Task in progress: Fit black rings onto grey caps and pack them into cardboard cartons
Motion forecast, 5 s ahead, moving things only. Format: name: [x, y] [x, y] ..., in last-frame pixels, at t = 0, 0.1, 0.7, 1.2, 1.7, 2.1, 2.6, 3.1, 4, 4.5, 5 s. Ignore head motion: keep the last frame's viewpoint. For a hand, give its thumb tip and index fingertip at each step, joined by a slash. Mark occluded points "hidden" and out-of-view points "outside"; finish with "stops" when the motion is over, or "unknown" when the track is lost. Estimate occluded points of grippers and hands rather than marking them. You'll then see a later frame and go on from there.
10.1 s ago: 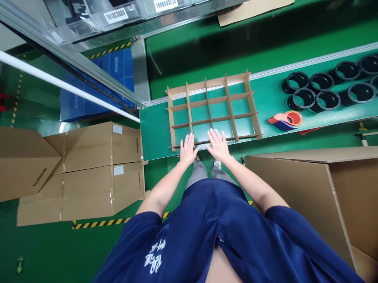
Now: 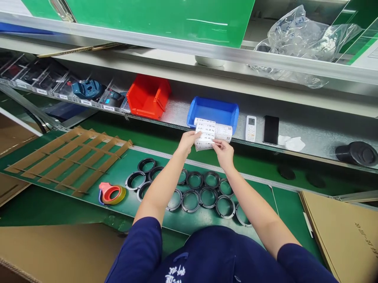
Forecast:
white label with bold text: [204, 143] [205, 144] [189, 173] [190, 163] [196, 162] [196, 251] hidden hidden hidden hidden hidden
white label with QR code: [223, 132] [223, 132] [223, 132] [223, 134] [219, 148] [220, 236] outside hidden hidden hidden hidden
left hand: [204, 132]/[200, 137] [205, 133]/[201, 137] [201, 134]/[197, 129] [214, 133]/[220, 130] [219, 131]/[221, 133] [203, 194]/[202, 186] outside unknown
right hand: [212, 144]/[212, 142] [212, 144]/[212, 144] [197, 165]/[198, 162] [228, 138]/[230, 135] [221, 157]/[220, 159] [230, 221]/[227, 215] outside unknown

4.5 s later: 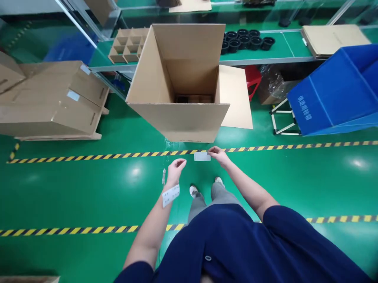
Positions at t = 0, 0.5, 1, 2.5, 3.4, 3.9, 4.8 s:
white label with bold text: [171, 196] [186, 167] [193, 158] [201, 147] [201, 152] [210, 136] [210, 129]
white label with QR code: [202, 156] [207, 144] [210, 136] [211, 128] stops
left hand: [188, 162]/[185, 161] [203, 146]/[200, 147] [204, 137]/[204, 137] [204, 126]/[203, 126] [195, 131]/[195, 133] [207, 136]/[204, 135] [204, 128]/[204, 129]
right hand: [208, 152]/[210, 152] [211, 141]/[213, 143] [216, 135]/[217, 133] [218, 125]/[223, 125] [205, 150]/[206, 149] [215, 137]/[215, 135] [216, 128]/[216, 128]

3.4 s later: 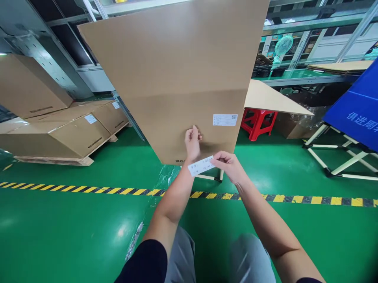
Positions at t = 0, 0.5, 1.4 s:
white label with bold text: [201, 166] [221, 138] [222, 130]
left hand: [194, 126]/[195, 134] [215, 136]/[211, 137] [212, 129]/[212, 130]
right hand: [211, 159]/[213, 162] [231, 136]/[233, 137] [232, 127]/[233, 130]

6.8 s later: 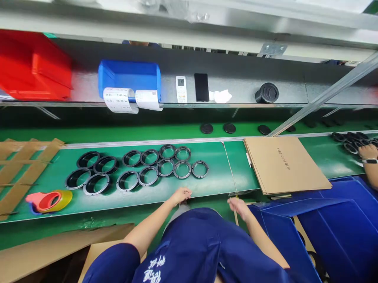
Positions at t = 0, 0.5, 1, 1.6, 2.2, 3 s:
round grey cap: [230, 128] [230, 128] [206, 131] [208, 154] [209, 162] [210, 167]
left hand: [194, 195]/[192, 196] [187, 181]/[187, 187] [198, 150]/[195, 152] [188, 150]/[208, 149] [191, 157]/[207, 155] [190, 159]/[208, 159]
right hand: [227, 197]/[229, 200] [211, 134]/[210, 136] [208, 138]/[213, 142] [220, 152]/[214, 152] [209, 162]/[201, 153] [212, 159]/[204, 165]

